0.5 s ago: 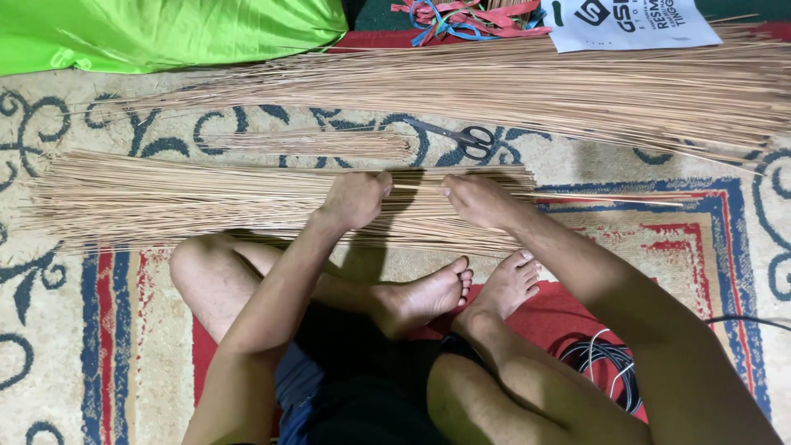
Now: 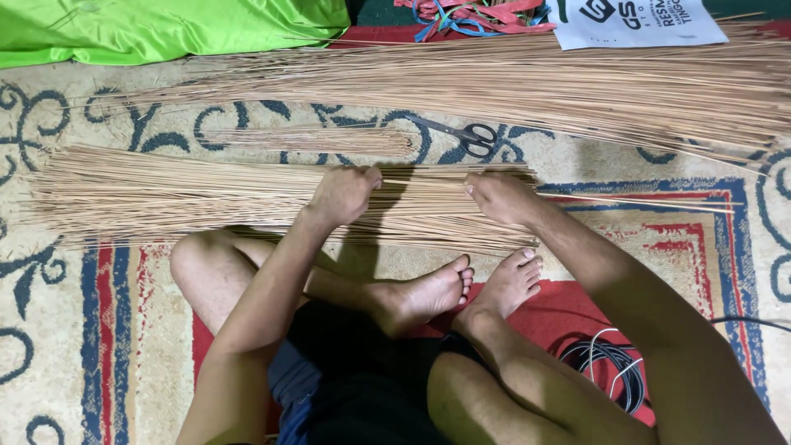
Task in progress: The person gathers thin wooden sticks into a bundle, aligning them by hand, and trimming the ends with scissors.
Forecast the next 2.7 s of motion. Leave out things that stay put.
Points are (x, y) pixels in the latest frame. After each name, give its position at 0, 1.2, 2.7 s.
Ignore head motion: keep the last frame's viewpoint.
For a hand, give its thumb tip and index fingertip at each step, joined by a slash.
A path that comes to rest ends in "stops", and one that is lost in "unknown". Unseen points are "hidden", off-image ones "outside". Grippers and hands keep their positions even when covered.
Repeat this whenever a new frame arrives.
single thin wooden stick: (544, 194) (583, 212) (574, 214)
left hand: (366, 189)/(371, 189) (373, 192)/(379, 187) (371, 185)/(376, 159)
right hand: (473, 193)/(465, 191) (454, 194)/(449, 194) (390, 182)/(385, 185)

